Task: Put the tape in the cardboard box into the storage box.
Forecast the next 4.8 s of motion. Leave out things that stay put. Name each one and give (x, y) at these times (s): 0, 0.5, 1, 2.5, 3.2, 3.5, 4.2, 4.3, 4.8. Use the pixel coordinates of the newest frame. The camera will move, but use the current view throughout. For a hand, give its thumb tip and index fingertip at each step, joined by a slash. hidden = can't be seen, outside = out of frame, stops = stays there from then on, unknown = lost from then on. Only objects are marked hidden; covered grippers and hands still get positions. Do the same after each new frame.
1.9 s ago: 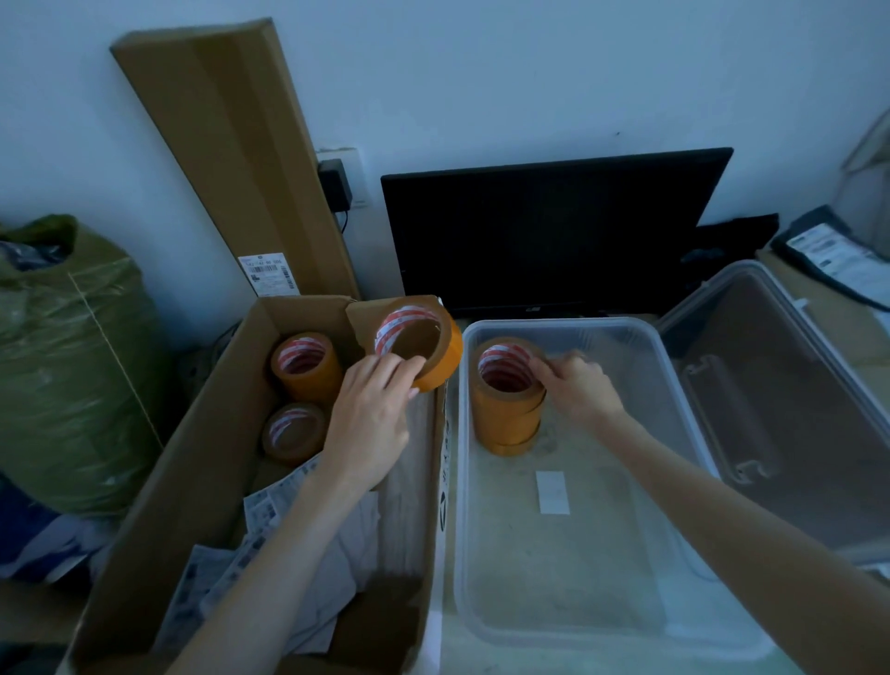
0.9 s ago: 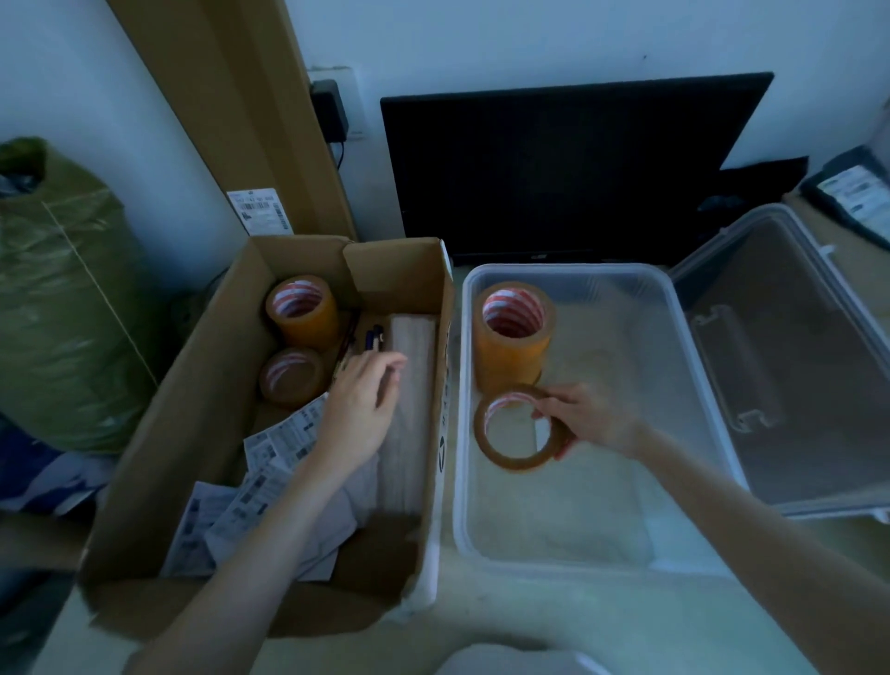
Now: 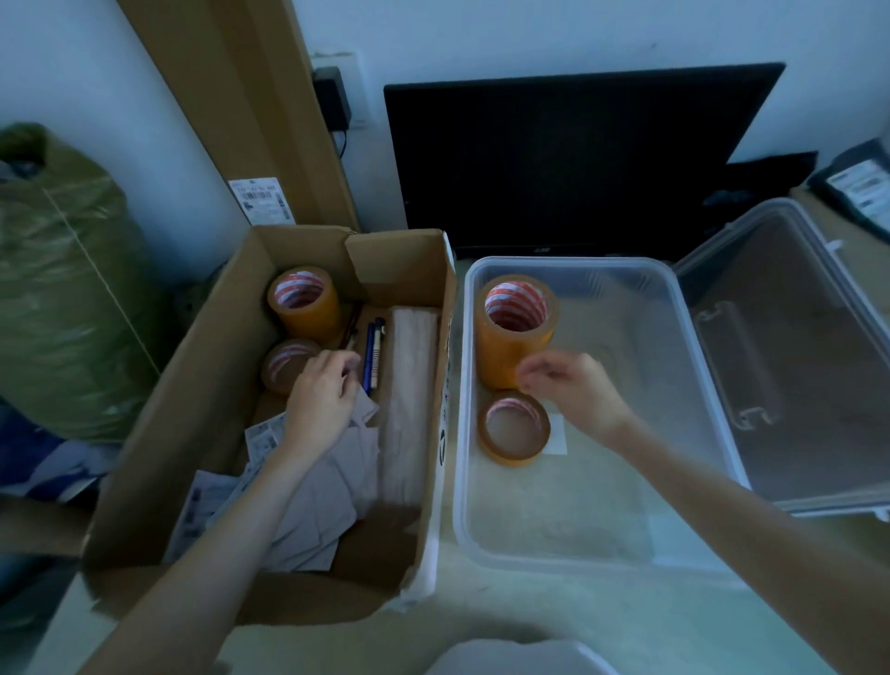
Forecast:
brown tape roll: (288, 365) (293, 364) (311, 336) (471, 329) (527, 407) (513, 416) (512, 436) stops
brown tape roll: (300, 294) (300, 294) (300, 294) (310, 291) (422, 345) (428, 361) (465, 364) (487, 375) (539, 404)
left hand: (352, 373)/(357, 354) (286, 395)/(291, 376) (307, 380)/(313, 343) (314, 333)/(317, 301) (399, 420)/(422, 380) (409, 438)/(431, 394) (428, 427)/(461, 400) (444, 423)/(481, 407) (460, 406)/(478, 380)
right hand: (528, 380)/(519, 378) (485, 364)/(471, 360) (461, 348)/(452, 340) (506, 323)/(489, 317) (552, 381)/(550, 395) (540, 390)/(540, 389) (540, 343)/(526, 350) (526, 362)/(517, 344) (558, 380)/(557, 399)

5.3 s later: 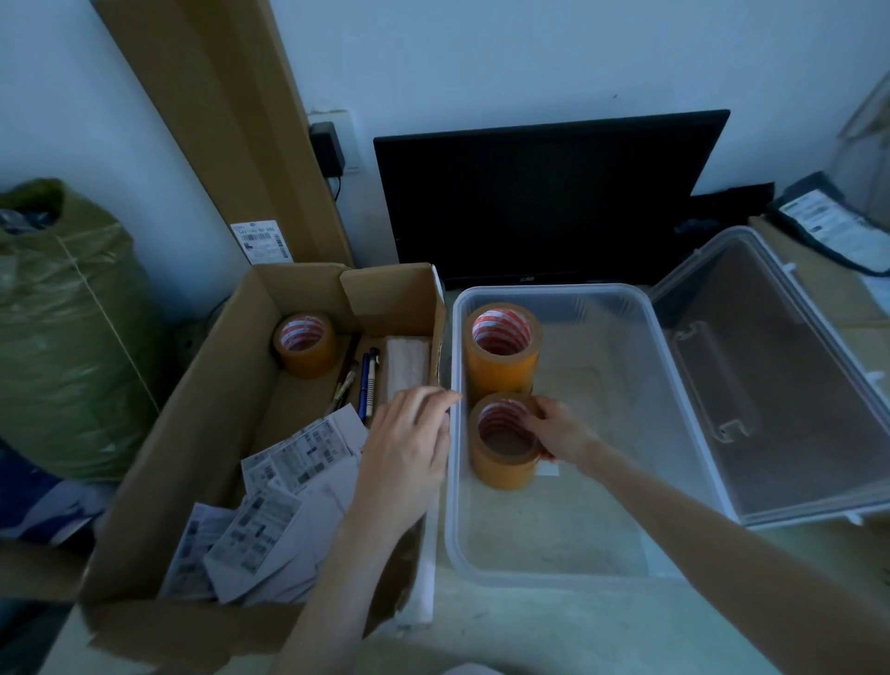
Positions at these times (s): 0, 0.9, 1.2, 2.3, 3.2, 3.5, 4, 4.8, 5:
brown tape roll: (506, 430) (506, 453) stops
brown tape roll: (303, 338) (301, 330) (302, 330) (454, 355) (463, 373) (514, 401) (507, 420) (506, 443) (506, 443)
brown tape roll: (309, 362) (309, 362) (309, 362) (309, 362) (315, 342) (380, 368) (425, 416) (516, 398) (510, 405)
left hand: (443, 418)/(455, 398) (313, 363)/(312, 338) (304, 352)/(306, 339) (349, 349)/(359, 333) (334, 373)/(325, 349) (396, 415)/(389, 400) (435, 471)/(435, 446) (489, 448)/(498, 426) (484, 453)/(497, 431)
right hand: (522, 413)/(520, 413) (468, 377)/(460, 371) (463, 374)/(454, 370) (476, 356)/(471, 337) (484, 368)/(477, 347) (538, 380)/(530, 394) (520, 394)/(520, 410) (545, 385)/(532, 382) (536, 394)/(521, 392)

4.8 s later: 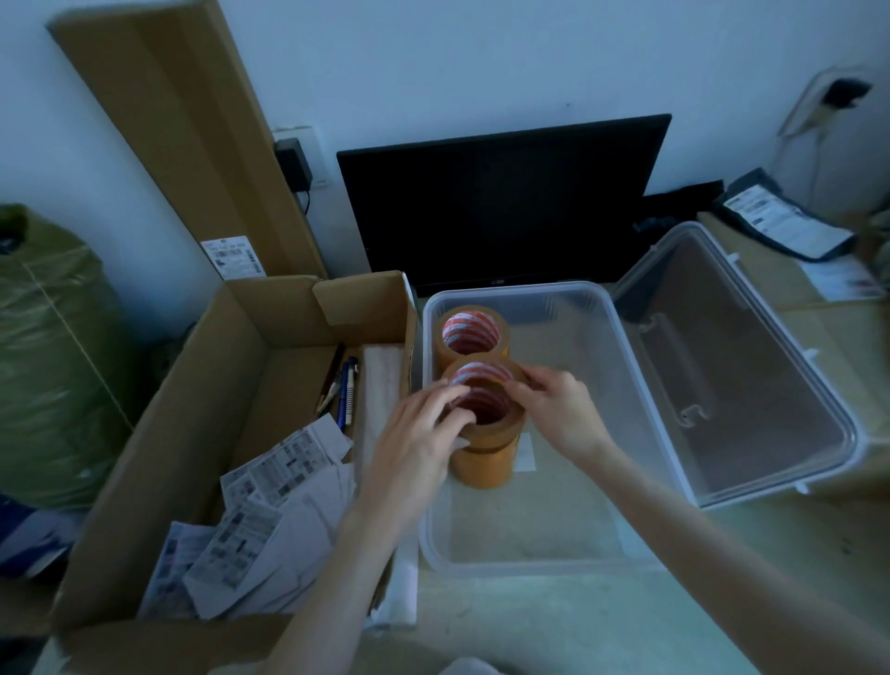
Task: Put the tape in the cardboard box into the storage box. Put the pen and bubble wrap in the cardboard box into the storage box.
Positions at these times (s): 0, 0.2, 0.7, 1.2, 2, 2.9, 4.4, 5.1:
pair of dark pens: (331, 380) (331, 380) (331, 380) (331, 380) (331, 380) (323, 374) (557, 373) (522, 411)
clear pen: hidden hidden hidden hidden (313, 403) (328, 390) (385, 471) (415, 440)
left hand: (461, 445)/(467, 423) (457, 450)/(468, 429) (466, 442)/(465, 424) (471, 437)/(468, 412) (308, 462)/(326, 459) (323, 406)/(324, 407) (404, 407)/(417, 434) (405, 387)/(402, 376)
right hand: (511, 381)/(499, 379) (504, 390)/(491, 389) (509, 384)/(499, 375) (516, 382)/(502, 372) (448, 437)/(434, 439) (387, 401)/(366, 397) (552, 335)/(552, 355) (536, 375)/(531, 373)

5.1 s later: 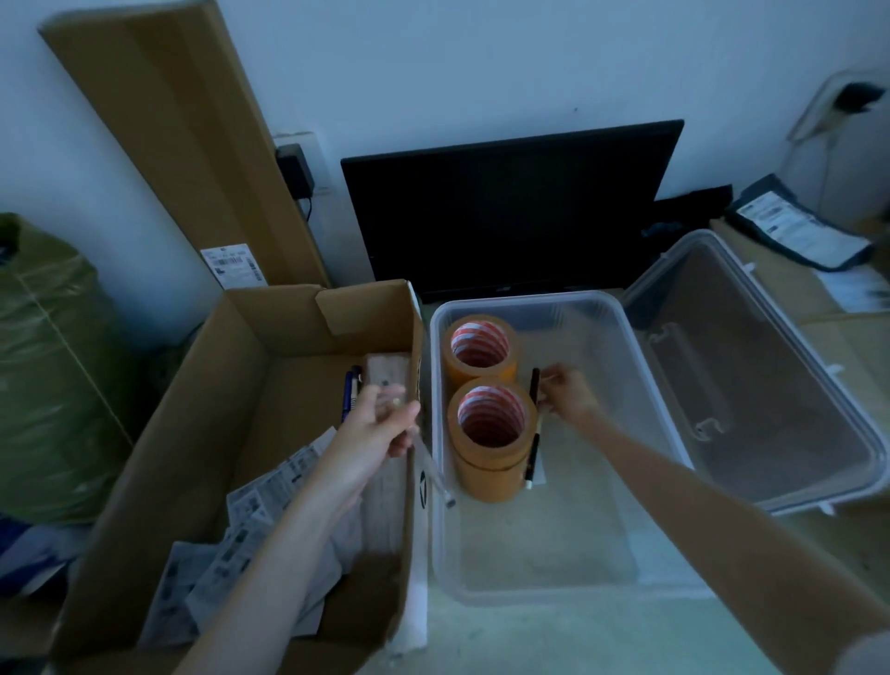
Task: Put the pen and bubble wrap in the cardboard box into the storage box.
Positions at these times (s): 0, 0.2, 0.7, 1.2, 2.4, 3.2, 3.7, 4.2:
pair of dark pens: (534, 426) (522, 442) stops
clear pen: (426, 459) (432, 447) (465, 431) (558, 401) (536, 425) hidden hidden hidden
blue pen and striped pen: (350, 394) (350, 394) (350, 394) (350, 394) (350, 394) (347, 396) (385, 388) (492, 400)
left hand: (415, 404)/(411, 392) (413, 392)/(409, 363) (437, 385)/(447, 380) (401, 403)/(421, 393) (329, 402)/(334, 393) (357, 408)/(355, 424) (383, 430)/(392, 431) (480, 446)/(480, 455)
right hand: (545, 386)/(540, 383) (544, 353)/(537, 345) (495, 475)/(499, 478) (553, 426)/(557, 432) (521, 353)/(515, 343) (463, 392)/(453, 385) (445, 377)/(435, 388) (497, 362)/(476, 378)

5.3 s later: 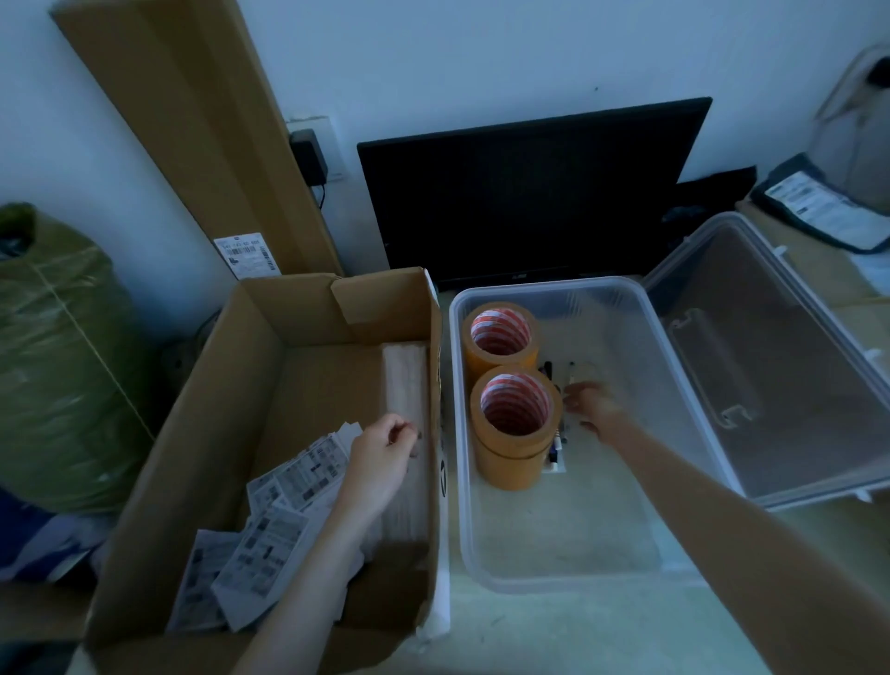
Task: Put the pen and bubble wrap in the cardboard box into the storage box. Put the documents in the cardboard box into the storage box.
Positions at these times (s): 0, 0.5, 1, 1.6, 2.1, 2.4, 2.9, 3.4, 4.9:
folded bubble wrap: (407, 431) (407, 431) (401, 449) (339, 434) (471, 428) (575, 400) (644, 447) (614, 451) (592, 455)
left hand: (413, 427)/(423, 433) (380, 445)/(374, 433) (392, 441)/(394, 452) (340, 390)/(352, 396) (434, 367)/(445, 362) (504, 398)/(513, 383) (514, 422)/(519, 380) (513, 421)/(512, 383) (306, 502)/(310, 488)
right hand: (579, 399)/(565, 395) (570, 359)/(562, 352) (505, 416)/(492, 412) (479, 408)/(472, 390) (499, 346)/(482, 343) (581, 351)/(577, 328) (638, 399)/(635, 386) (603, 427)/(574, 377) (385, 518)/(367, 497)

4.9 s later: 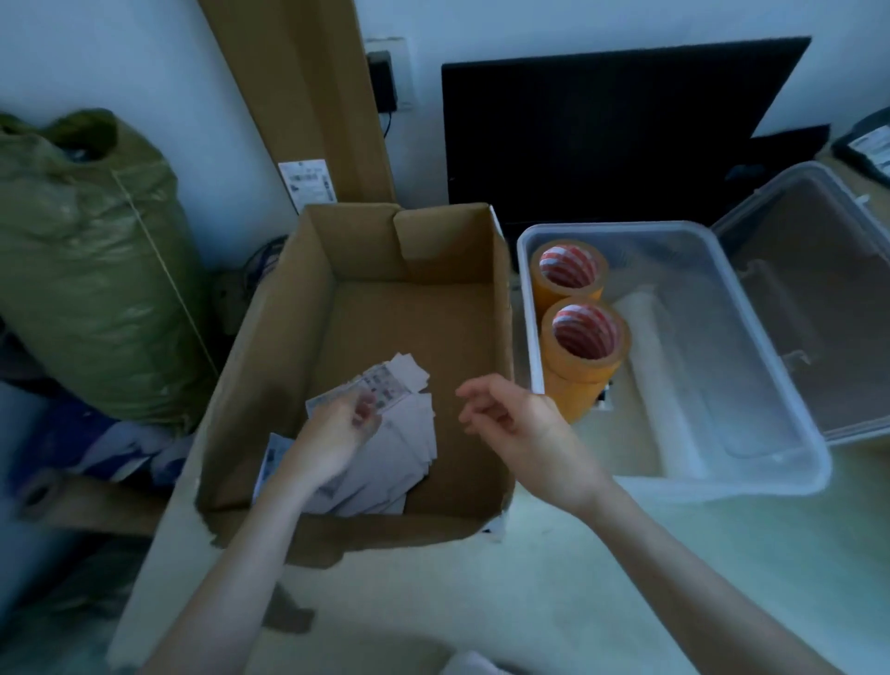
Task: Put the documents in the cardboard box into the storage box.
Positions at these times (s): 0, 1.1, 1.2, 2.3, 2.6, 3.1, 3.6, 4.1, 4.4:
stack of printed shipping labels: (320, 466) (343, 421) (342, 425) (470, 376) (486, 381) (479, 394) (480, 402) (484, 393) (451, 381)
white barcode label: hidden hidden (367, 448) (367, 448) (380, 433) (374, 431) (368, 424) (347, 364) (368, 367)
left hand: (382, 408)/(382, 398) (372, 408)/(349, 403) (362, 388)/(348, 398) (396, 480)/(390, 421) (392, 482)/(399, 424) (388, 451)/(386, 435) (386, 459)/(381, 436) (348, 364)/(353, 352) (365, 361)/(369, 352)
right hand: (472, 415)/(456, 396) (437, 423)/(425, 411) (437, 419)/(427, 409) (484, 380)/(471, 356) (500, 387)/(488, 358) (494, 401)/(483, 376) (493, 408)/(482, 382) (498, 398)/(487, 371) (458, 394)/(452, 369)

